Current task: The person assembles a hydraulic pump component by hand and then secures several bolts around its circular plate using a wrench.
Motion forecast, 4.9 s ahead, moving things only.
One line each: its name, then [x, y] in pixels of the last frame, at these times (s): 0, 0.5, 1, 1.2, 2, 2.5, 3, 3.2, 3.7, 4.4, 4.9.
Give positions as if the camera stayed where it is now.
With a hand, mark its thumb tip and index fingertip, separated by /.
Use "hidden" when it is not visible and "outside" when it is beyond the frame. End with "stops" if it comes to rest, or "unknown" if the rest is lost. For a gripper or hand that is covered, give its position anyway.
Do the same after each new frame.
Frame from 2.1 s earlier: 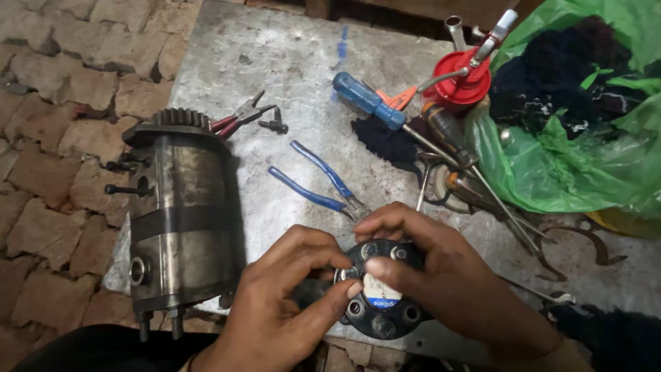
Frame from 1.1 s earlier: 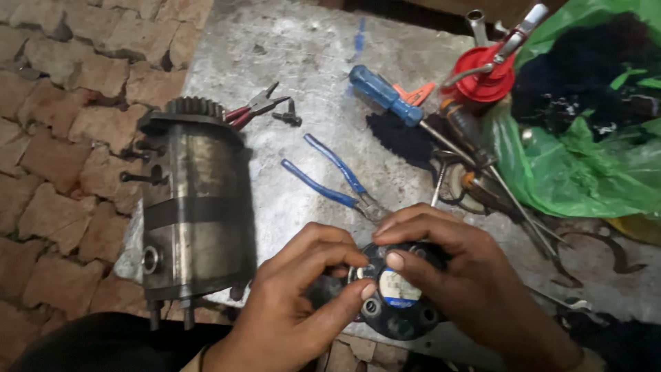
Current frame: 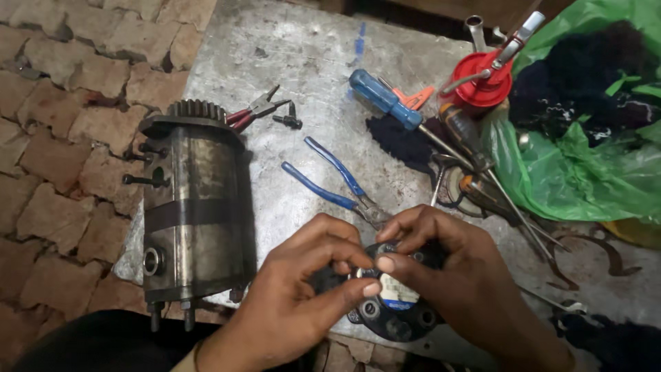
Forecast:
dark hex bolt: [285, 121] [285, 121] [285, 121] [285, 121] hidden hidden [346, 334] [349, 353] [339, 371] [337, 283] [372, 311]
dark hex bolt: [292, 111] [292, 111] [292, 111] [292, 111] hidden hidden [382, 303] [393, 311] [416, 329] [418, 316] [416, 314]
left hand: [374, 288]/[374, 271] [366, 292]/[365, 269] [361, 290]/[355, 269] [359, 290]/[353, 272] [300, 134]/[300, 100] [282, 136]/[288, 125] [337, 350]/[356, 327] [335, 359]/[358, 346] [328, 371]/[347, 362] [332, 300]/[341, 271] [362, 324]/[368, 300]
right hand: [381, 267]/[395, 251] [377, 265]/[382, 254] [378, 267]/[377, 250] [384, 267]/[372, 241] [448, 247]/[442, 236] [429, 256]/[428, 245] [391, 334]/[402, 287] [389, 339]/[402, 324] [444, 358]/[463, 346] [410, 333]/[405, 299] [418, 341]/[424, 314]

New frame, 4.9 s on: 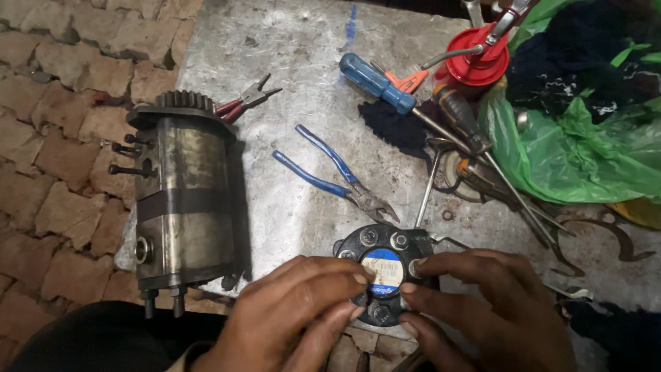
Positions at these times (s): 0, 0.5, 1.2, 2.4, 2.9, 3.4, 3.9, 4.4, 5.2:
left hand: [350, 311]/[356, 287] [367, 308]/[359, 282] [349, 307]/[351, 269] [369, 324]/[361, 279] [368, 311]/[367, 284] [379, 354]/[373, 290] [381, 341]/[388, 312] [383, 348]/[392, 316] [385, 341]/[388, 315]
right hand: [413, 328]/[417, 301] [434, 319]/[440, 301] [415, 326]/[412, 294] [417, 326]/[423, 299] [418, 330]/[415, 303] [424, 333]/[418, 300] [420, 337]/[423, 294] [428, 342]/[419, 310] [411, 332]/[414, 300]

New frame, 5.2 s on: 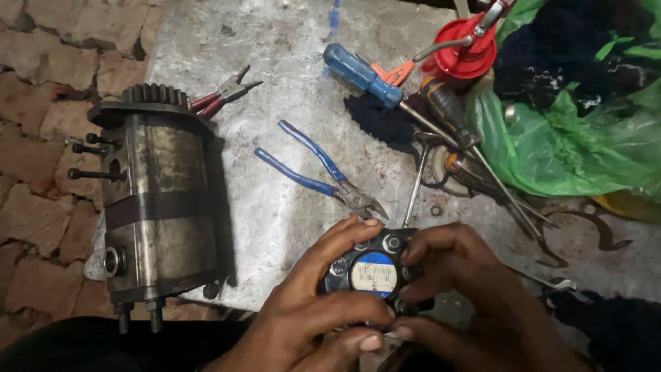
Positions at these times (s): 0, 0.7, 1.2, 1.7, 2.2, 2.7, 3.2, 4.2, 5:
left hand: [378, 344]/[380, 317] [387, 355]/[381, 307] [383, 347]/[378, 307] [376, 343]/[370, 307] [380, 347]/[370, 306] [379, 351]/[378, 308] [389, 342]/[374, 309] [377, 339]/[375, 313] [373, 334]/[361, 274]

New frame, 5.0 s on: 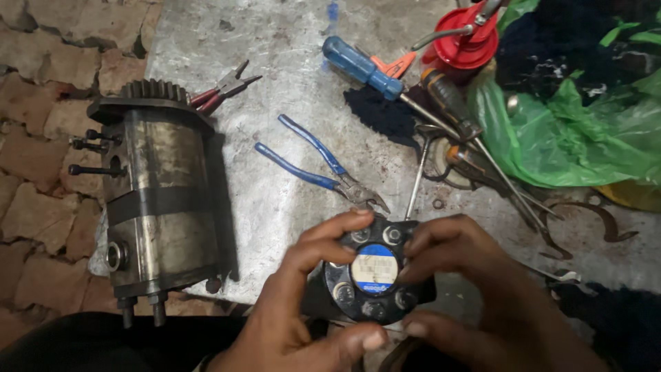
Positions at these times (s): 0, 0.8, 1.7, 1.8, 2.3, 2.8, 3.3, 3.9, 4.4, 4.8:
left hand: [375, 326]/[362, 267] [343, 324]/[359, 290] [342, 312]/[356, 286] [358, 324]/[352, 279] [361, 316]/[355, 292] [351, 316]/[353, 291] [357, 314]/[356, 287] [348, 313]/[359, 291] [354, 313]/[358, 288] [356, 316]/[354, 291]
right hand: [410, 328]/[411, 287] [423, 289]/[416, 265] [416, 285]/[422, 257] [423, 287]/[418, 255] [428, 286]/[422, 263] [420, 290]/[425, 262] [424, 288]/[424, 259] stops

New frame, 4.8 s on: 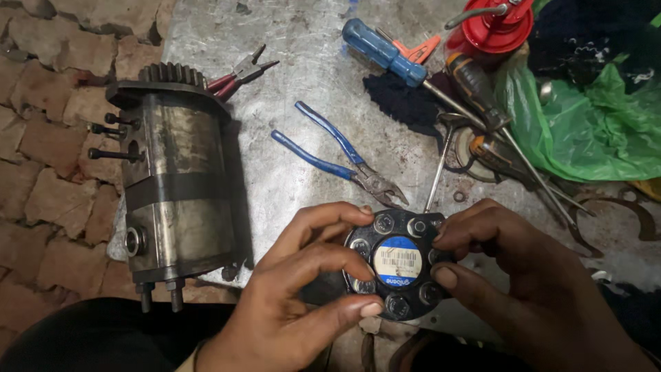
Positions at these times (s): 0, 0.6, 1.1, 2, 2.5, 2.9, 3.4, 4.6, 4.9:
left hand: [374, 309]/[372, 283] [377, 306]/[371, 281] [375, 317]/[377, 270] [374, 300]/[370, 275] [376, 304]/[368, 281] [362, 299]/[374, 283] [372, 300]/[369, 281] [352, 287]/[365, 254] [364, 259]/[358, 240]
right hand: [444, 283]/[447, 251] [439, 283]/[440, 253] [438, 282]/[440, 250] [436, 280]/[439, 254] [438, 282]/[440, 252] [437, 280]/[444, 252] [439, 282]/[443, 254] [428, 277]/[428, 248] [429, 279]/[430, 251]

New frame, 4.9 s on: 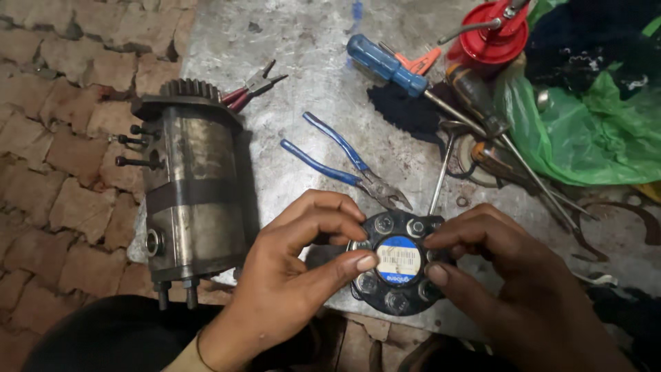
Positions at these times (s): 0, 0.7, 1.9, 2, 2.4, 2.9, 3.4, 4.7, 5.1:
silver ring wrench: hidden [520, 250] [596, 190] [645, 196] [642, 188] [500, 277] [523, 230] [341, 181] [436, 132]
dark hex bolt: [362, 247] [351, 242] [364, 247] [365, 248] [374, 249] [381, 250] [382, 242] [391, 234] [394, 229]
left hand: [368, 261]/[363, 243] [349, 259]/[354, 236] [369, 264]/[361, 238] [370, 266]/[364, 242] [361, 267]/[381, 241] [374, 240]/[377, 232] [373, 240]/[374, 237] [378, 242]/[387, 225] [370, 241]/[382, 220]
right hand: [434, 282]/[434, 255] [660, 190]/outside [571, 226]/[563, 220] [606, 212]/[577, 216] outside/[653, 215] [568, 288]/[509, 279] [585, 233]/[550, 216] [274, 155]/[307, 145] [440, 99]/[450, 115]

